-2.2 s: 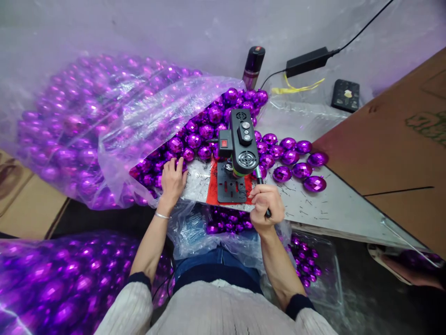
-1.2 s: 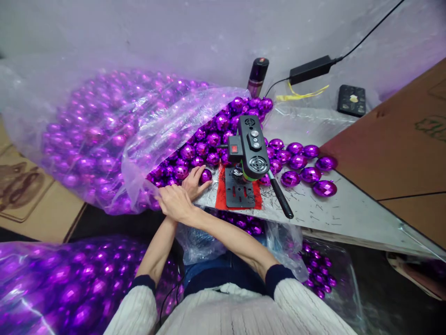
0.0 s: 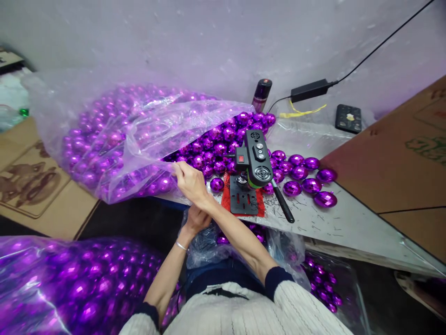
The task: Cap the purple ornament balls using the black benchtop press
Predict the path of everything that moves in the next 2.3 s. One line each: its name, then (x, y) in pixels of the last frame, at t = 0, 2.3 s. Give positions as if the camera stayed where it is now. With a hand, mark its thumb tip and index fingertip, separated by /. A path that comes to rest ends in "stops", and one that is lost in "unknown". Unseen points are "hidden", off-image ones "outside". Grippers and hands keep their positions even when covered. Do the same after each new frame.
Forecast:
left hand: (210, 209)/(212, 200) (159, 130)/(172, 133)

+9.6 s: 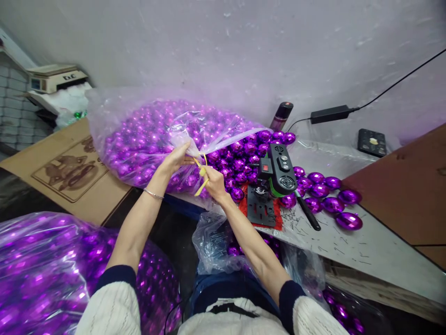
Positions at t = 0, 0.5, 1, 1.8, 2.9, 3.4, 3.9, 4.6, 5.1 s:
yellow tie ribbon: (203, 175) (219, 158) (217, 159) (204, 166) (189, 185) (197, 170) (197, 167) (203, 162) (203, 162)
left hand: (191, 143)/(198, 151) (191, 150)/(186, 163) (210, 161)/(212, 159) (205, 155)/(206, 160) (208, 161)/(210, 160) (203, 155)/(200, 158) (199, 161)/(198, 163) (218, 202)/(229, 192) (242, 198)/(239, 185)
right hand: (202, 169)/(197, 168) (230, 146)/(223, 155) unknown

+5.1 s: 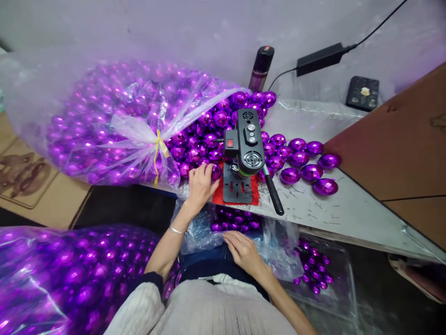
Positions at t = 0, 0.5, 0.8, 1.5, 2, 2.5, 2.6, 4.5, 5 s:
black benchtop press lever: (274, 195) (274, 195) (274, 195) (274, 195) (274, 195) (267, 201) (265, 201) (274, 199) (274, 198)
purple ornament ball: (215, 171) (219, 195) (227, 199) (234, 181) (238, 183) (239, 183) (239, 183) hidden hidden
purple ornament ball: (196, 182) (196, 182) (196, 182) (196, 182) (196, 182) (196, 182) (196, 182) hidden (233, 176)
left hand: (216, 179)/(213, 165) (216, 194)/(217, 182) (224, 199)/(226, 189) (239, 187)/(230, 175) (245, 191)/(236, 175) stops
right hand: (228, 241)/(220, 237) (232, 233)/(225, 222) (230, 223)/(231, 206) (241, 231)/(236, 218) (261, 216)/(286, 198) (260, 202)/(254, 206) (261, 203)/(254, 206) (268, 190)/(260, 203) (267, 190)/(259, 202)

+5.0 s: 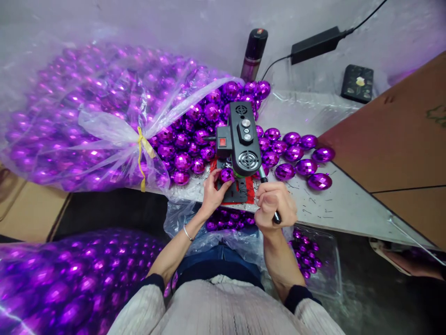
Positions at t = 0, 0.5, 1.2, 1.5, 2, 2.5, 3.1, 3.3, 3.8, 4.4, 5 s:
black benchtop press lever: (271, 202) (269, 203) (260, 202) (267, 203) (267, 201) (267, 202) (275, 198) (272, 200) (272, 202) (261, 203) (272, 199)
purple ornament ball: (227, 175) (234, 182) (234, 182) (234, 183) hidden hidden hidden hidden hidden hidden hidden
purple ornament ball: hidden hidden hidden hidden hidden (194, 166) (225, 178) (228, 177) (234, 183) stops
left hand: (231, 181)/(222, 171) (238, 192)/(231, 173) (238, 192)/(231, 174) (237, 191)/(230, 174) (207, 188)/(197, 172) (193, 168)/(186, 156) (232, 183)/(221, 176) (235, 184)/(224, 172) (240, 191)/(232, 173) (239, 190)/(232, 172) (238, 194)/(232, 177)
right hand: (264, 194)/(256, 206) (262, 199)/(254, 207) (256, 207)/(247, 208) (263, 199)/(254, 208) (262, 197)/(253, 208) (263, 197)/(254, 208) (268, 189)/(257, 202) (266, 193)/(256, 203) (264, 193)/(256, 206) (257, 207)/(249, 209) (264, 194)/(255, 205)

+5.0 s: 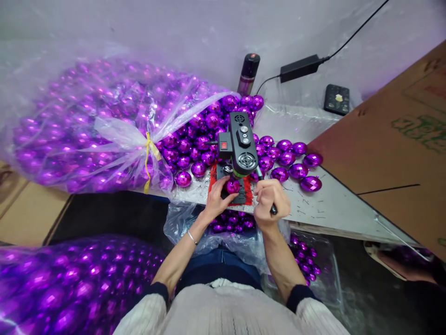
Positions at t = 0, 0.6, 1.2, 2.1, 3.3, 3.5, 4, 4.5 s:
purple ornament ball: (199, 169) (200, 168) (212, 189) (225, 182) (229, 181) (224, 178) (227, 179) (232, 185)
left hand: (237, 196)/(231, 179) (206, 171)/(196, 162) (207, 183)/(208, 178) (230, 187)/(221, 174) (234, 188)/(228, 173) (230, 183)/(222, 170) (233, 186)/(225, 173) (239, 192)/(231, 176)

